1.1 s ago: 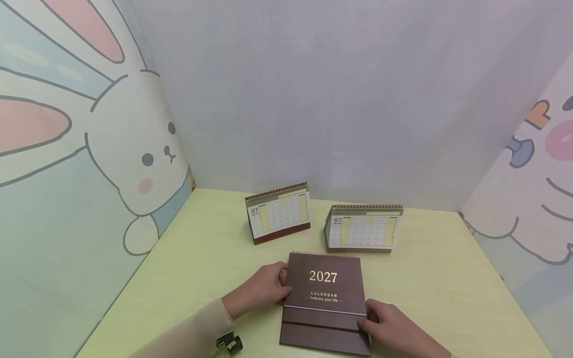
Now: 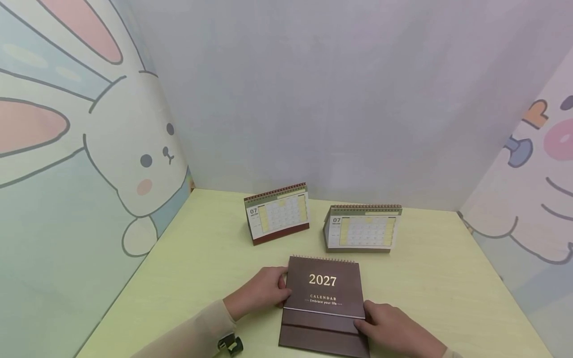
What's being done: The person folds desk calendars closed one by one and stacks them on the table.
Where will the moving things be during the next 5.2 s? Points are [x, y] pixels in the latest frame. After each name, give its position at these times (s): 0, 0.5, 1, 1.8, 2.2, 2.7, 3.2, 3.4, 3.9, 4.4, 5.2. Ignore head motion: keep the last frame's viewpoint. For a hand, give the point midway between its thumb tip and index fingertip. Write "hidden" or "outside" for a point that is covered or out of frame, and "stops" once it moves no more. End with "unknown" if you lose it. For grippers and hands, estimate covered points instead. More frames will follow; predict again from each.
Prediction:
left hand: [292, 289] [293, 287] [293, 287] [290, 283] [297, 269] [315, 285] [322, 298] stops
right hand: [358, 325] [361, 329] [362, 330] [363, 326] [355, 294] [345, 289] [335, 297] [333, 298] [332, 302] [330, 307] [328, 305]

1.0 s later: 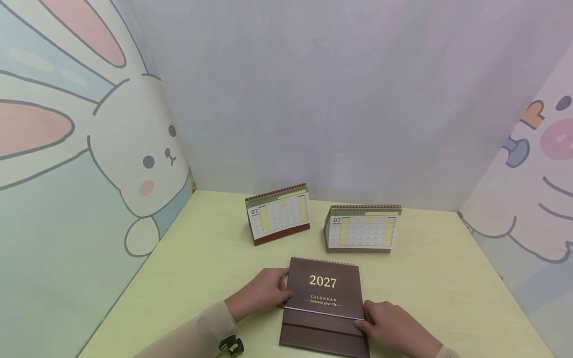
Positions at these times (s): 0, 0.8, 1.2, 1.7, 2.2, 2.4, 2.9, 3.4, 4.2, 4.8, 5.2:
left hand: [293, 286] [290, 283] [298, 268] [316, 285] [322, 297] stops
right hand: [363, 329] [364, 326] [356, 294] [346, 288] [336, 296] [333, 298] [333, 301] [331, 307] [328, 304] unknown

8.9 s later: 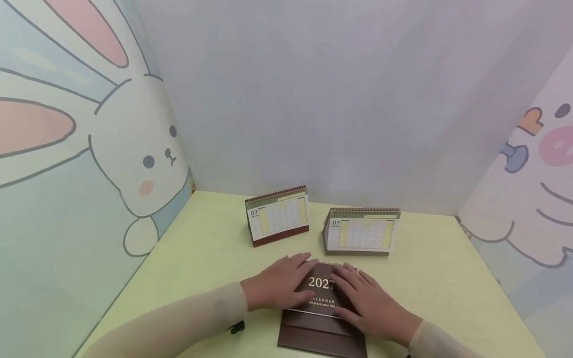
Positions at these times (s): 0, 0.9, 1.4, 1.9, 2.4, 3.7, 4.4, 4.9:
brown 2027 desk calendar: [322, 307] [322, 307] [322, 306] [322, 307] [322, 305] [322, 298] [311, 298] [301, 298]
left hand: [317, 282] [289, 275] [294, 283] [300, 284] [304, 279] [288, 270] [277, 270] [268, 271]
right hand: [333, 297] [361, 293] [357, 299] [355, 297] [355, 296] [361, 287] [349, 288] [339, 288]

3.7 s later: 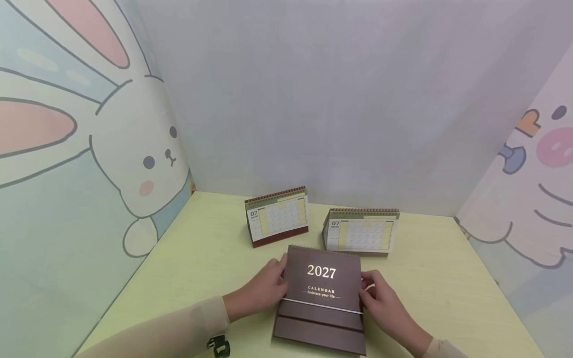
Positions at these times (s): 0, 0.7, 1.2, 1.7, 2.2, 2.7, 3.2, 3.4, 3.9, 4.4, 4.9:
brown 2027 desk calendar: [321, 298] [310, 298] [300, 298] [291, 299] [282, 298] [269, 296] [259, 296] stops
left hand: [288, 271] [277, 270] [268, 271] [259, 270] [252, 271] [244, 270] [237, 272] [235, 272] [234, 277] [235, 282] [234, 282]
right hand: [360, 288] [348, 288] [338, 288] [327, 288] [319, 290] [306, 288] [294, 288] stops

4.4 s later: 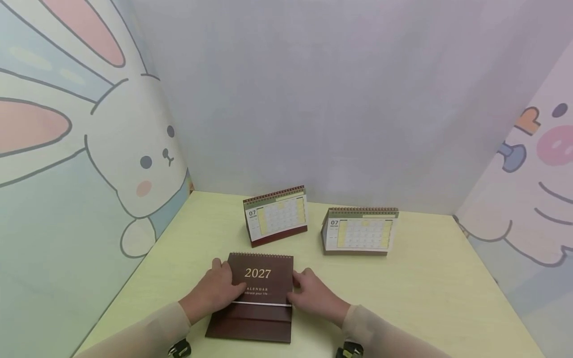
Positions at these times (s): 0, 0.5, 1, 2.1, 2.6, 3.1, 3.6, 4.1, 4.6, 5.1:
left hand: [233, 282] [232, 282] [232, 282] [238, 264] [265, 254] [295, 246] [311, 233] [318, 222] [323, 220] [326, 218]
right hand: [288, 291] [289, 289] [289, 289] [297, 281] [330, 272] [370, 267] [399, 240] [402, 224] [399, 221] [400, 217]

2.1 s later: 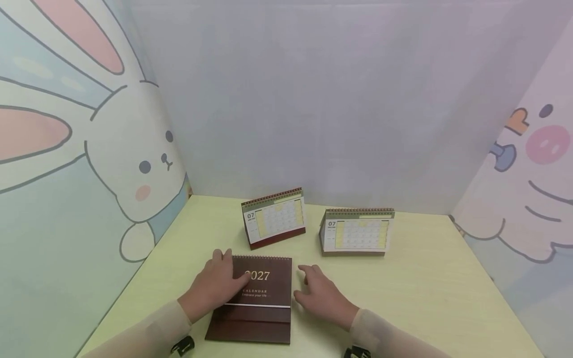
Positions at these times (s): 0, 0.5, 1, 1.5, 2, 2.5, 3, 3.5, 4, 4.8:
left hand: [237, 266] [264, 256] [293, 247] [309, 234] [315, 224] [320, 221] [323, 220] stops
right hand: [296, 283] [328, 273] [367, 267] [396, 240] [398, 225] [396, 222] stops

